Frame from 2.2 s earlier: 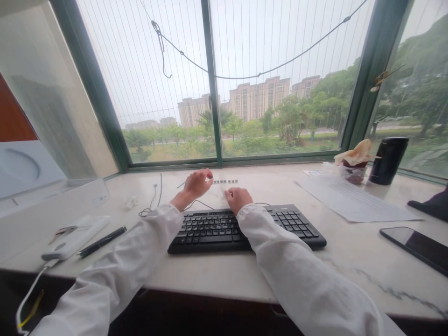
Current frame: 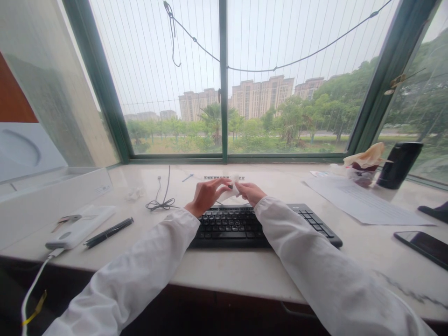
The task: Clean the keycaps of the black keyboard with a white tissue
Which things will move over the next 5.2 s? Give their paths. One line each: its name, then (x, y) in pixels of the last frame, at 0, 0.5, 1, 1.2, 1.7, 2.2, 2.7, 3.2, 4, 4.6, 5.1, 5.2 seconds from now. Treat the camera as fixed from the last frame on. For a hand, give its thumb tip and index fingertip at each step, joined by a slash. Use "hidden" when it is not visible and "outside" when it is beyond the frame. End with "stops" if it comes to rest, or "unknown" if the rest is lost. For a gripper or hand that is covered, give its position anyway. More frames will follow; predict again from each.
white tissue: (233, 189) (233, 191) (231, 194) (231, 194) (230, 193) (232, 194) (231, 194) (231, 199) (229, 197) (231, 191) (230, 196) (232, 191)
right hand: (232, 181)/(228, 189) (231, 190)/(227, 189) (229, 187)/(227, 194) (229, 190)/(226, 192) (229, 187)/(229, 188) (231, 184)/(229, 190) (230, 185)/(228, 191) (231, 184)/(238, 192) (231, 186)/(231, 191) (234, 180)/(231, 189) (232, 185)/(231, 190) (235, 183)/(235, 186)

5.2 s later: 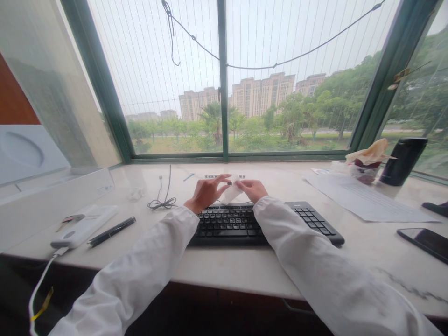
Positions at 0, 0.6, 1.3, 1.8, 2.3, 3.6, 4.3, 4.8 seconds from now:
white tissue: (232, 189) (242, 184) (239, 194) (236, 195) (236, 197) (251, 190) stops
black keycap: (229, 183) (215, 195) (222, 192) (222, 196) (220, 198) (206, 207) stops
left hand: (228, 186)/(230, 177) (215, 200)/(219, 195) (222, 197)/(219, 188) (221, 200)/(222, 192) (218, 201)/(221, 198) (205, 208)/(208, 206) stops
right hand: (236, 181)/(236, 184) (234, 185)/(237, 173) (224, 193)/(223, 193) (222, 196)/(224, 195) (223, 197)/(225, 199) (225, 197)/(226, 201) stops

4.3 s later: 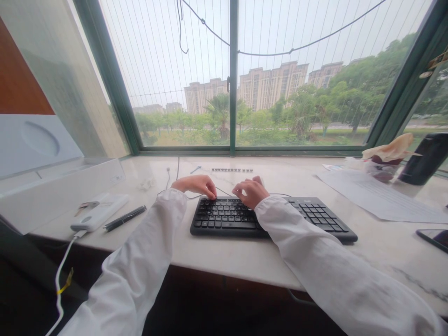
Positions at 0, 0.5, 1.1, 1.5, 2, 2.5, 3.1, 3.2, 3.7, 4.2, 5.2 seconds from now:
white tissue: (260, 183) (261, 183) (259, 186) (259, 191) (257, 191) (255, 191) (261, 192) (262, 191) (252, 187) (251, 181) (244, 182)
black keycap: (213, 170) (213, 170) (213, 170) (213, 170) (213, 170) (213, 170) (213, 170) (213, 170) (213, 170) (213, 170) (240, 176)
left hand: (214, 200)/(215, 199) (214, 200)/(214, 199) (214, 202)/(214, 199) (213, 201)/(215, 199) (214, 202)/(216, 198) (210, 200)/(216, 199) (204, 184)/(206, 183) (202, 183)/(204, 182) (204, 179)/(203, 178) (215, 169)/(213, 166) (243, 180)/(242, 179)
right hand: (233, 191)/(234, 195) (233, 191)/(234, 195) (228, 194)/(230, 198) (220, 204)/(216, 204) (219, 203)/(217, 207) (219, 203)/(218, 208) (250, 172)/(255, 176) (252, 175)/(262, 180) (252, 182)/(255, 184) (254, 181)/(256, 183) (244, 176)/(239, 178)

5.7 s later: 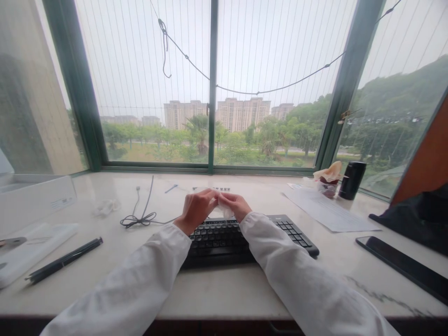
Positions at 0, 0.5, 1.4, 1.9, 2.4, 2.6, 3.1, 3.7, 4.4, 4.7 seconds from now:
right hand: (219, 197)/(213, 195) (220, 197)/(215, 198) (219, 199)/(218, 196) (220, 199)/(223, 195) (224, 192)/(221, 190) (224, 193)/(219, 189) (223, 193)/(220, 191) (222, 195)/(217, 189) (222, 195)/(222, 193) (227, 189)/(226, 190)

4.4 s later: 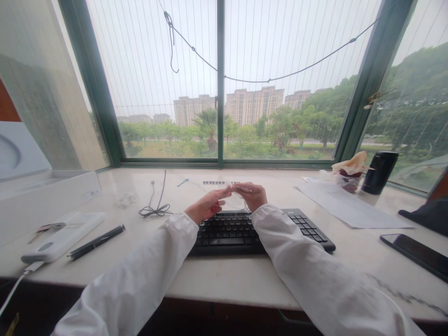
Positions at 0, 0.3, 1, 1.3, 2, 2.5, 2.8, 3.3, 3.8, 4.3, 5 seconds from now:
white tissue: (236, 200) (238, 198) (233, 205) (234, 205) (235, 204) (235, 204) (236, 202) (249, 190) (269, 200) stops
black keycap: hidden (230, 187) hidden hidden hidden hidden (230, 189) (227, 188) (213, 205) (208, 211) (207, 213)
left hand: (233, 188)/(234, 192) (232, 188)/(231, 188) (233, 192)/(230, 189) (234, 193)/(230, 191) (233, 192)/(230, 189) (232, 192)/(229, 188) (230, 190)/(228, 186) (227, 191)/(230, 187) (215, 206)/(219, 203) (207, 216)/(211, 212) (206, 217)/(210, 213)
right hand: (232, 188)/(232, 186) (236, 182)/(235, 183) (231, 187)/(227, 189) (231, 188)/(230, 191) (231, 187)/(230, 193) (230, 188)/(230, 195) (233, 186)/(233, 193) (249, 186)/(252, 179) (233, 195)/(231, 194) (228, 204)/(225, 205) (228, 205)/(224, 206)

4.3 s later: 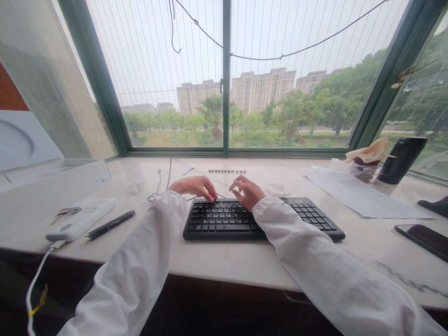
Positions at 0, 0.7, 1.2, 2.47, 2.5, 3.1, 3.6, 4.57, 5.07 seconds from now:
white tissue: (278, 189) (278, 189) (278, 189) (278, 189) (278, 189) (278, 189) (278, 189) (272, 188) (256, 185)
left hand: (213, 203)/(217, 199) (211, 204)/(216, 201) (211, 204)/(216, 201) (212, 202)/(215, 199) (212, 202)/(214, 199) (213, 205)/(209, 198) (213, 198)/(206, 192) (201, 181)/(199, 178) (209, 173)/(209, 168)
right hand: (234, 192)/(230, 193) (233, 193)/(230, 194) (233, 193)/(229, 195) (227, 202)/(215, 203) (227, 202)/(215, 203) (224, 206)/(222, 209) (229, 197)/(222, 199) (264, 188)/(271, 186) (262, 185)/(259, 187)

